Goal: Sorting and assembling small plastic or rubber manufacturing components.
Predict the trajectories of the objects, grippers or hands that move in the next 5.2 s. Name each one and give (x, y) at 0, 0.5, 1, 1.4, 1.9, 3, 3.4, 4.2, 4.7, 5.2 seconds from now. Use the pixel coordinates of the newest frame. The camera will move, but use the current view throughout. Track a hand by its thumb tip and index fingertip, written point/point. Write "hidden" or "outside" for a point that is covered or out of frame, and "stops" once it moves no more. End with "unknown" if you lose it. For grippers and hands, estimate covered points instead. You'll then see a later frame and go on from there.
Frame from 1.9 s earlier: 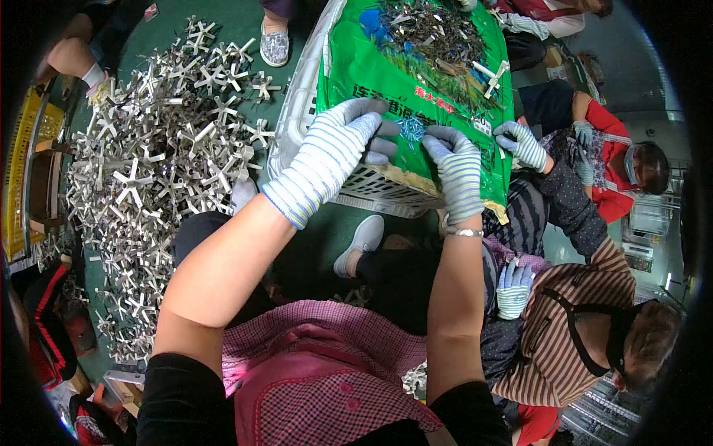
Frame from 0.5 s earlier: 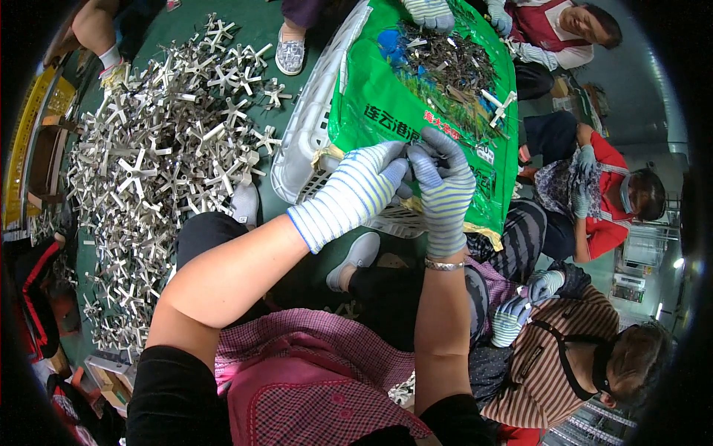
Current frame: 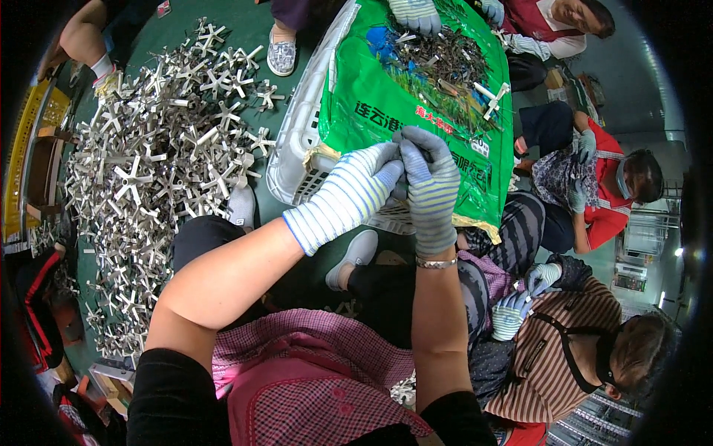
small metal clip: (398, 143) (511, 147) hidden hidden hidden hidden hidden hidden hidden hidden
small metal clip: hidden hidden hidden hidden hidden hidden hidden (336, 69) (372, 75) (387, 129)
bunch of metal clip parts: hidden hidden hidden hidden hidden hidden hidden (427, 96) (437, 141) (405, 147)
left hand: (402, 165)/(403, 158) (400, 163)/(397, 141) (402, 162)/(401, 141) (404, 153)/(401, 131) (394, 137)/(388, 117) (400, 124)/(393, 106) (406, 106)/(402, 95) (345, 72)/(373, 91) (340, 65)/(372, 94) (368, 98)/(395, 148)
right hand: (404, 144)/(405, 134) (509, 153)/(510, 146) (509, 143)/(513, 137) (438, 109)/(445, 97) (451, 79)/(455, 74) (480, 60)/(477, 52) (445, 73)/(449, 55) (421, 94)/(429, 89) (448, 110)/(438, 98) (386, 147)/(390, 123)

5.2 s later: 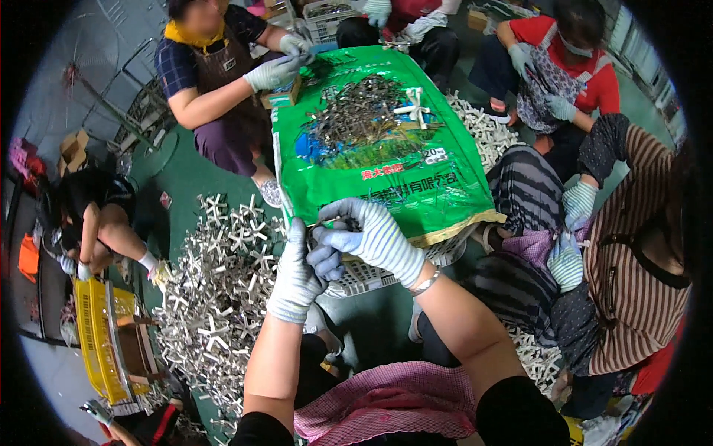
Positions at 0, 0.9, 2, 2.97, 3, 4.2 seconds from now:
small metal clip: (320, 225) hidden (338, 232) (343, 224) (343, 221) (341, 209)
left hand: (293, 217)/(337, 230) (347, 249)/(349, 235) (332, 226)/(346, 221) (337, 239)/(341, 221) (336, 238)/(340, 219) (331, 228)/(339, 213)
right hand: (324, 237)/(321, 219) (323, 251)/(321, 239) (351, 214)/(345, 197) (346, 213)/(349, 205) (347, 211)/(350, 202) (352, 210)/(348, 190)

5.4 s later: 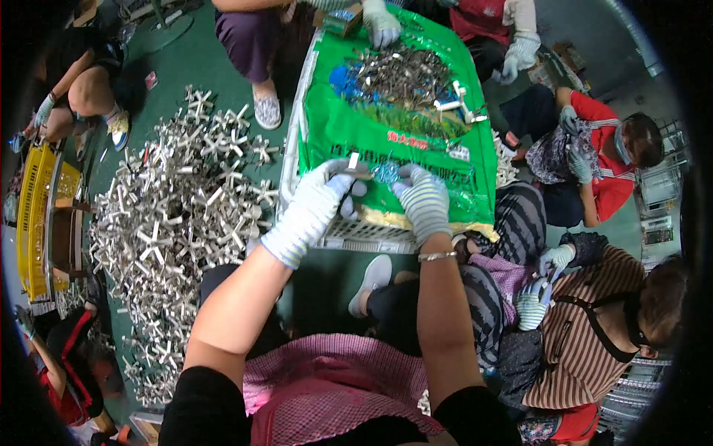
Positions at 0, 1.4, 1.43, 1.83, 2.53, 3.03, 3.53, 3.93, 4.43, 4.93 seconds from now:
small metal clip: (356, 167) (355, 175) (356, 175) (361, 176) (357, 175) stops
right hand: (390, 186)/(398, 175) (377, 174)/(378, 159) (376, 173)/(376, 158) (376, 178)/(369, 164) (383, 167)/(381, 160) (377, 169)/(373, 161) (381, 170)/(388, 147) (369, 178)/(377, 145) (370, 172)/(379, 144) (371, 171)/(376, 153)

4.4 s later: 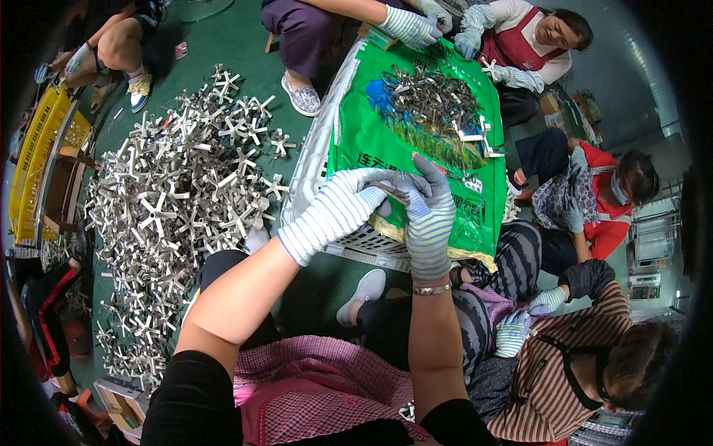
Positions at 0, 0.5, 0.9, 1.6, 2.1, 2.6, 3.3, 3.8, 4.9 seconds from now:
small metal clip: (390, 191) (392, 189) (394, 191) (493, 159) stops
left hand: (383, 190)/(392, 179) (382, 194)/(390, 179) (391, 200)/(396, 190) (383, 172)/(397, 176) (390, 177)/(404, 186) (391, 203)/(396, 211) (394, 205)/(398, 220) (391, 196)/(395, 203) (390, 190)/(388, 186)
right hand: (403, 186)/(415, 161) (404, 184)/(411, 169) (405, 184)/(408, 174) (490, 176)/(490, 168) (482, 174)/(487, 161) (387, 194)/(393, 185) (391, 194)/(394, 182) (390, 192)/(392, 179) (399, 185)/(407, 177)

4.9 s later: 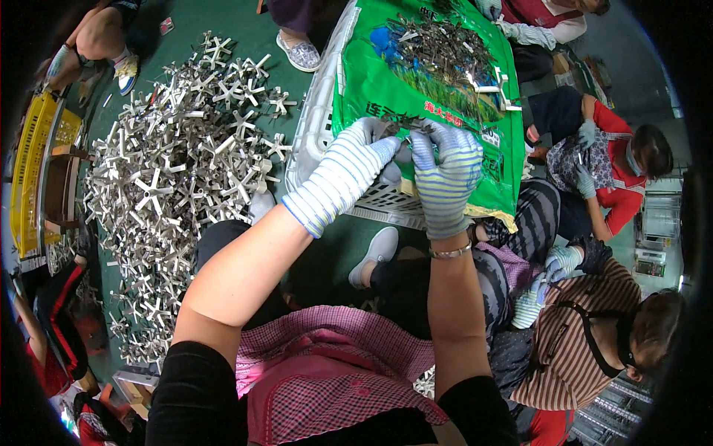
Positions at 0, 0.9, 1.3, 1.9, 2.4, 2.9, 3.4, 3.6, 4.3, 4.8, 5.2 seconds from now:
bunch of metal clip parts: (382, 130) (373, 103) (360, 98) (366, 105) (381, 113) (391, 120) (393, 126) (394, 126) (393, 123) (396, 120) (394, 126)
small metal clip: (411, 124) (409, 114) (400, 108) (404, 114) (411, 126) (422, 118) (427, 122) (427, 122) (526, 128) (515, 115) hidden
left hand: (405, 138)/(401, 135) (390, 111)/(385, 97) (381, 105)/(378, 93) (382, 110)/(379, 94) (394, 117)/(390, 103) (406, 125)/(403, 109) (411, 131)/(406, 111) (411, 133)/(406, 111) (401, 127)/(405, 124) (404, 129)/(409, 125) (404, 131)/(409, 137)
right hand: (415, 134)/(422, 124) (437, 160)/(441, 149) (417, 151)/(430, 144) (430, 158)/(430, 148) (442, 143)/(460, 117) (432, 137)/(464, 109) (433, 132)/(468, 111) (433, 132)/(456, 111) (525, 133)/(526, 126) (514, 125)/(515, 117) (410, 133)/(414, 113)

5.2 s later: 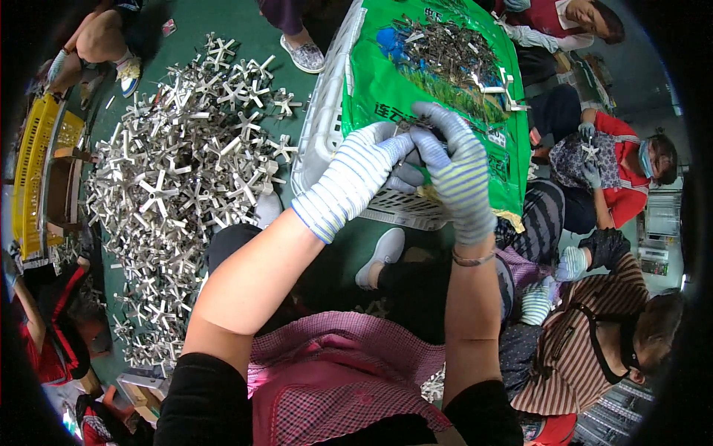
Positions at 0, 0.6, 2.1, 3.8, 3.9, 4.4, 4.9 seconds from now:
bunch of metal clip parts: (403, 129) (398, 136) (425, 194) (399, 135) (399, 135) (405, 136) (405, 140)
small metal clip: hidden (413, 134) (443, 204) (419, 133) (419, 132) (425, 135) (426, 136)
left hand: (414, 135)/(418, 140) (412, 144)/(416, 144) (436, 203)/(437, 203) (409, 140)/(414, 138) (409, 140)/(415, 137) (412, 145)/(415, 141) (414, 150)/(416, 142)
right hand: (419, 137)/(423, 117) (427, 128)/(433, 121) (443, 154)/(449, 142) (438, 138)/(437, 127) (439, 138)/(437, 126) (434, 144)/(447, 121) (435, 144)/(454, 118)

